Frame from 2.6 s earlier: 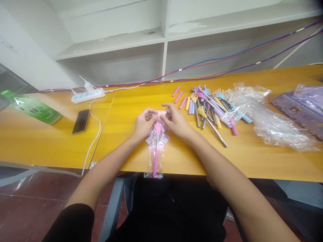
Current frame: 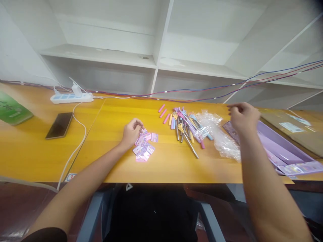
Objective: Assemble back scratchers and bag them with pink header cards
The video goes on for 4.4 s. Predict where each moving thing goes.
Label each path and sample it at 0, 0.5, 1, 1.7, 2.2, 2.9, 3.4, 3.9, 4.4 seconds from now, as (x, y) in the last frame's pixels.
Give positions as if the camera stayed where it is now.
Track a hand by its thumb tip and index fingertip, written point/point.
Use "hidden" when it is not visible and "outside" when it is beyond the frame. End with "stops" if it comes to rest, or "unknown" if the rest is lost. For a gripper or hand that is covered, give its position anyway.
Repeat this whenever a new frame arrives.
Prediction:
pink handle grip: (166, 119) (156, 121) (146, 123) (146, 123) (145, 125) (148, 128) (148, 126) (147, 128) (148, 130)
telescopic metal rod with pink claw: hidden hidden hidden hidden hidden (204, 106) (174, 116) stops
left hand: (139, 128)/(141, 126) (141, 130)/(143, 128) (141, 131)/(145, 130) (150, 126)/(145, 124) (146, 125)/(148, 126) (149, 130)/(149, 128) (147, 129)/(151, 126) (148, 129)/(151, 127) (153, 129)/(152, 132)
right hand: (235, 108)/(227, 106) (166, 119)/(166, 117) (165, 124)/(166, 123) (144, 138)/(144, 137) (183, 119)/(184, 119) (201, 107)/(201, 106) (184, 110)/(177, 115) (178, 111)/(175, 117) (181, 111)/(175, 116)

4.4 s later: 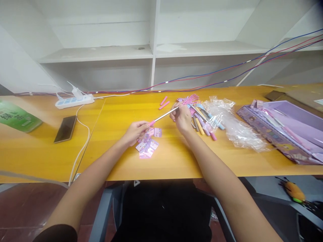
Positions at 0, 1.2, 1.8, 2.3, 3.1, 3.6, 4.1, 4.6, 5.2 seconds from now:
pink handle grip: (149, 125) (145, 120) (141, 119) (140, 120) (141, 121) (142, 121) (144, 124) (150, 128) (137, 130)
telescopic metal rod with pink claw: (174, 110) (170, 111) (167, 112) (166, 113) (166, 114) (163, 116) (159, 119) (162, 118) (157, 122)
left hand: (152, 124)/(153, 127) (142, 117)/(140, 119) (138, 113)/(137, 118) (137, 113)/(137, 119) (137, 113)/(137, 120) (139, 115)/(138, 122) (140, 117)/(140, 124) (154, 128)/(154, 130) (154, 130)/(154, 133)
right hand: (181, 100)/(175, 107) (183, 97)/(180, 105) (173, 106)/(177, 107) (173, 105)/(179, 107) (170, 107)/(175, 109) (166, 109)/(171, 112) (159, 114)/(164, 117) (162, 112)/(166, 108) (155, 117)/(156, 116)

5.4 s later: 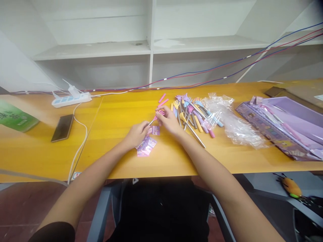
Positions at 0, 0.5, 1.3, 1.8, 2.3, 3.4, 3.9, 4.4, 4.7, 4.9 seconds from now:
pink handle grip: (131, 128) (121, 129) (69, 127) (102, 132) (141, 127) hidden hidden hidden hidden hidden
telescopic metal rod with pink claw: (156, 118) (147, 129) (167, 127) (172, 131) (161, 127) (154, 139) (174, 139) (175, 139) (172, 127) (162, 119)
left hand: (149, 127)/(150, 130) (144, 129)/(142, 130) (98, 126)/(101, 127) (104, 130)/(101, 134) (140, 132)/(137, 135) (143, 140)/(140, 140) (103, 141)/(99, 143) (105, 140)/(98, 141) (107, 131)/(100, 134) (138, 126)/(130, 128)
right hand: (155, 113)/(156, 112) (149, 129)/(150, 126) (226, 127)/(229, 132) unknown

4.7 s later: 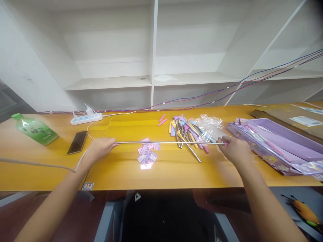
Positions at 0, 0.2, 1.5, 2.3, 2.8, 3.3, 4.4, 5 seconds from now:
pink handle grip: hidden hidden hidden hidden (145, 141) (160, 125) (161, 127) (163, 125)
telescopic metal rod with pink claw: (172, 143) (163, 136) hidden (134, 120) (127, 125) (144, 117) (143, 128) (145, 126)
clear plastic sleeve bag: hidden hidden (200, 116) (129, 125) (130, 130) (121, 129) (122, 129) (126, 127)
left hand: (118, 145)/(111, 147) (143, 141)/(137, 143) unknown
right hand: (221, 140)/(226, 147) (180, 134)/(178, 136) (193, 122)/(191, 121) (143, 148)/(143, 139) (144, 142)/(141, 141) (166, 124)/(163, 131) (166, 124)/(165, 129) (169, 123)/(167, 126)

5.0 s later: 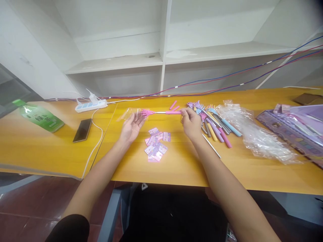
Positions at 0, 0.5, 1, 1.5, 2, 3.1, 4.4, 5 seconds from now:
pink handle grip: (174, 112) (174, 113) (171, 114) (163, 119) (156, 127) (147, 125) (150, 128) (150, 128)
telescopic metal rod with pink claw: (152, 113) (152, 113) (150, 114) (143, 117) (135, 121) (128, 117) (133, 111) (131, 111)
clear plastic sleeve bag: (130, 115) (132, 115) (133, 115) (134, 116) (127, 120) (129, 117) (138, 115) (137, 116)
left hand: (134, 112)/(137, 113) (138, 113)/(140, 114) (140, 114)/(140, 113) (146, 119)/(145, 118) (155, 127)/(152, 124) (154, 127)/(148, 123) (160, 136)/(157, 131) (152, 124)/(151, 127)
right hand: (182, 110)/(179, 114) (182, 109)/(178, 114) (178, 110)/(177, 116) (169, 117)/(170, 119) (157, 128)/(163, 127) (162, 131)/(155, 130) (157, 133)/(155, 133) (165, 130)/(157, 126)

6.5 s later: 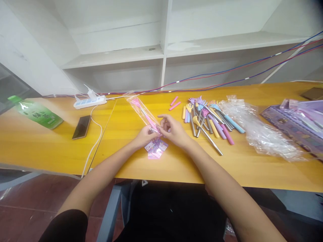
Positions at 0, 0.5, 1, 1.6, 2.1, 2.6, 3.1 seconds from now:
pink handle grip: (153, 125) (155, 124) (157, 123) (155, 120) (157, 122) (158, 153) (149, 169)
telescopic metal rod with pink claw: (140, 108) (148, 105) (149, 99) (151, 94) (157, 96) (161, 124) (152, 139)
clear plastic sleeve bag: (144, 113) (151, 113) (151, 107) (152, 100) (157, 105) (159, 133) (151, 150)
left hand: (163, 134)/(159, 132) (161, 129)/(157, 124) (159, 128)/(155, 120) (159, 129)/(154, 117) (158, 131)/(157, 120) (154, 123)/(153, 117) (152, 121)/(149, 117)
right hand: (158, 128)/(157, 119) (159, 128)/(157, 118) (159, 124)/(162, 116) (157, 126)/(160, 127) (158, 126)/(162, 127) (157, 129)/(157, 130) (147, 150)/(150, 151)

